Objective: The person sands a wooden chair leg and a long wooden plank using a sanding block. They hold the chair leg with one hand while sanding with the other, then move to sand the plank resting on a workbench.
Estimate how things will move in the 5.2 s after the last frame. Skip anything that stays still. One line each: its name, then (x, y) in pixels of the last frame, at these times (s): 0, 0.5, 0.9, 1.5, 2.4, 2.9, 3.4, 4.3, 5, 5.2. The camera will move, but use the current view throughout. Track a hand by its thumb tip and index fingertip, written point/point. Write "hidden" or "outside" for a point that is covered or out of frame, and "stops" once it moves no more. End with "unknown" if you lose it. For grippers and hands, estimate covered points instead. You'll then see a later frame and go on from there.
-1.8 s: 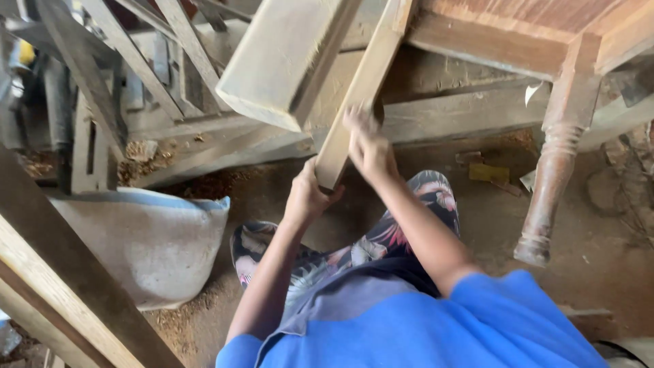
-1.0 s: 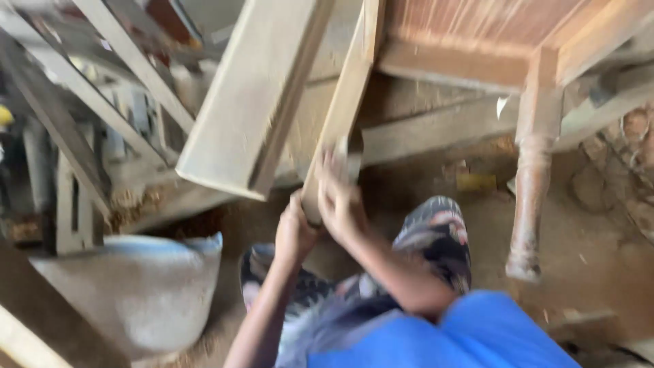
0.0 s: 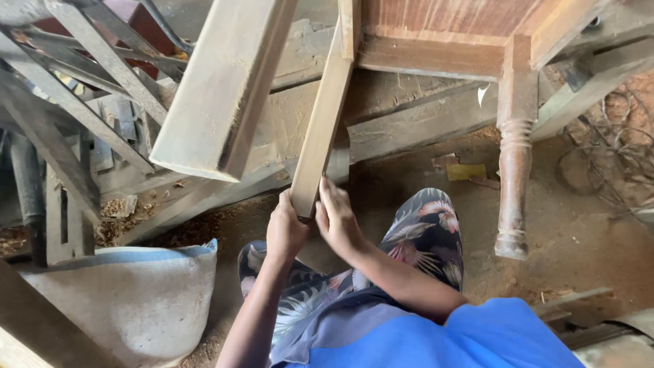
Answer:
small folded piece of sandpaper: (326, 188) (339, 137) (337, 127) (326, 159) (304, 198) (322, 134) (313, 150) (334, 79) (329, 118) (345, 63)
left hand: (320, 216)/(294, 195) (322, 213)/(295, 191) (322, 215)/(296, 194) (322, 215)/(295, 194) (324, 217)/(297, 190) (323, 217)/(299, 197) (322, 217)/(300, 199) (324, 217)/(301, 203) (323, 213)/(298, 203) (323, 215)/(301, 208)
right hand: (319, 203)/(320, 177) (328, 163)/(327, 138) (336, 150)/(327, 123) (326, 168)/(322, 149) (312, 203)/(295, 195) (324, 173)/(307, 162) (301, 139)/(321, 136) (319, 102)/(321, 93) (326, 134)/(319, 119) (333, 85)/(331, 66)

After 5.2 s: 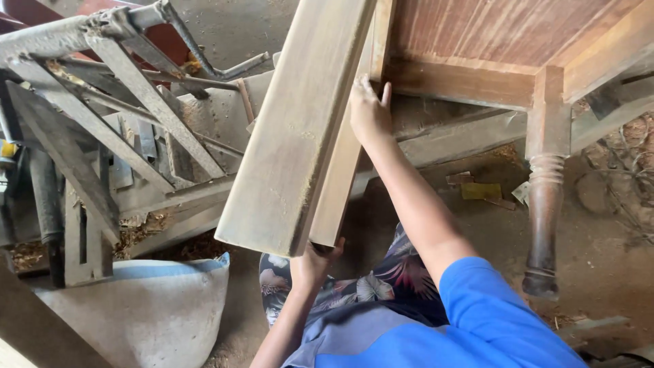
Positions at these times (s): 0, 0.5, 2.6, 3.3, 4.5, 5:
small folded piece of sandpaper: (368, 84) (360, 85) hidden (208, 52) outside outside
left hand: (344, 242)/(320, 232) (342, 242)/(324, 228) (277, 245)/(229, 169) (216, 86)/(255, 149) outside/(254, 95) outside/(250, 98)

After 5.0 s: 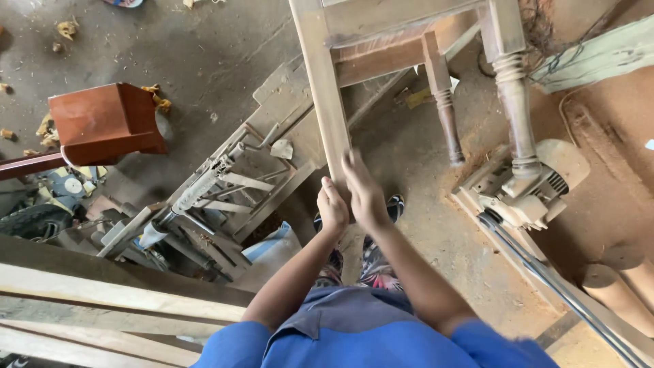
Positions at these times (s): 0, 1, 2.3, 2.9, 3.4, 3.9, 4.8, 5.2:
small folded piece of sandpaper: (349, 158) (342, 139) (352, 176) (341, 133) (344, 142) (337, 130) (348, 156) (371, 186)
left hand: (324, 180)/(344, 192) (323, 152)/(329, 161) (310, 91)/(319, 100) (309, 92)/(318, 95) (309, 88)/(318, 98) (308, 85)/(316, 91) (289, 229)/(321, 224) (330, 229)/(335, 219)
right hand: (346, 179)/(339, 158) (331, 158)/(331, 133) (341, 191)/(339, 167) (334, 145)/(333, 119) (338, 162)/(335, 136) (333, 153)/(331, 129) (364, 155)/(348, 143) (371, 199)/(365, 182)

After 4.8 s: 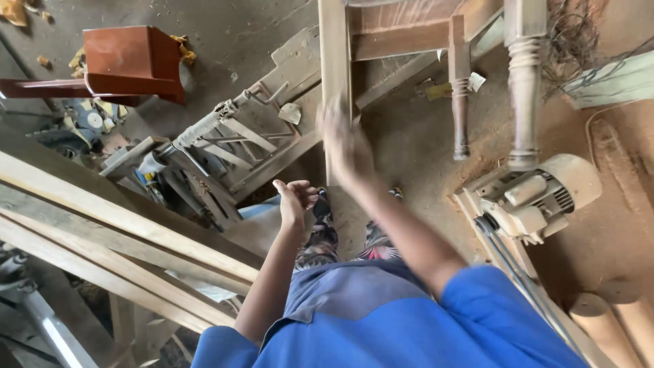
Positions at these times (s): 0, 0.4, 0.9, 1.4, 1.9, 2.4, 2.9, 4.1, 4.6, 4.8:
small folded piece of sandpaper: (337, 110) (357, 147) (351, 173) (341, 124) (337, 54) (337, 155) (341, 162) (333, 74) (335, 45) (340, 80)
left hand: (276, 182)/(308, 184) (313, 185)/(321, 179) (316, 142)/(327, 150) (311, 148)/(333, 150) (319, 145)/(328, 148) (356, 18)/outside (351, 13)/outside outside (350, 3)/outside (353, 3)/outside
right hand: (354, 112)/(339, 96) (355, 160)/(351, 141) (349, 185)/(345, 161) (335, 136)/(326, 113) (322, 77)/(325, 48) (330, 171)/(333, 148) (333, 177)/(340, 150) (322, 96)/(330, 64) (319, 65)/(328, 39) (326, 97)/(335, 74)

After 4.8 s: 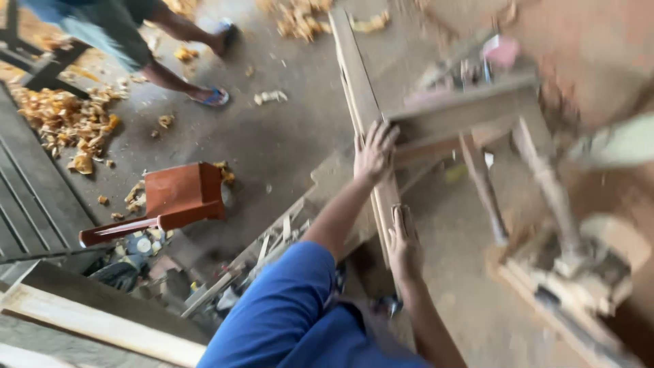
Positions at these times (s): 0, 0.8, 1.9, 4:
small folded piece of sandpaper: (401, 213) (414, 260) (474, 292) (425, 304)
left hand: (395, 149)/(399, 128) (392, 147)/(386, 124) (402, 211)/(404, 184) (379, 312)/(390, 283)
right hand: (389, 227)/(396, 209) (406, 274)/(412, 252) (477, 299)/(482, 281) (434, 295)/(413, 297)

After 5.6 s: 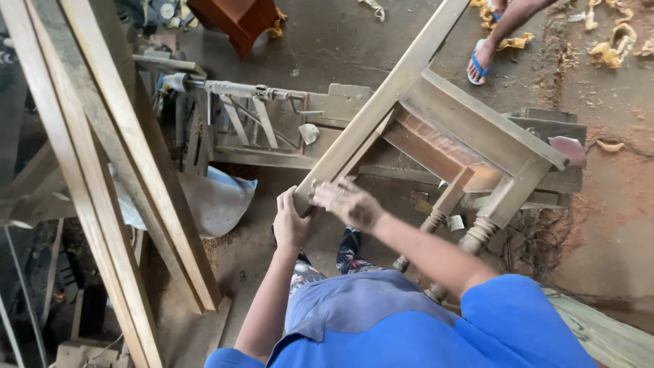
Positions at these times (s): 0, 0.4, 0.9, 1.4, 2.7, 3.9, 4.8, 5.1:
small folded piece of sandpaper: (320, 191) (354, 147) (378, 128) (370, 135) (385, 116) (383, 123) (390, 111) (389, 112)
right hand: (332, 191)/(320, 184) (348, 157)/(353, 139) (366, 139)/(375, 120) (363, 155)/(364, 131) (386, 106)/(385, 104) (379, 128)/(389, 111) (378, 129)/(388, 110) (383, 119)/(383, 115)

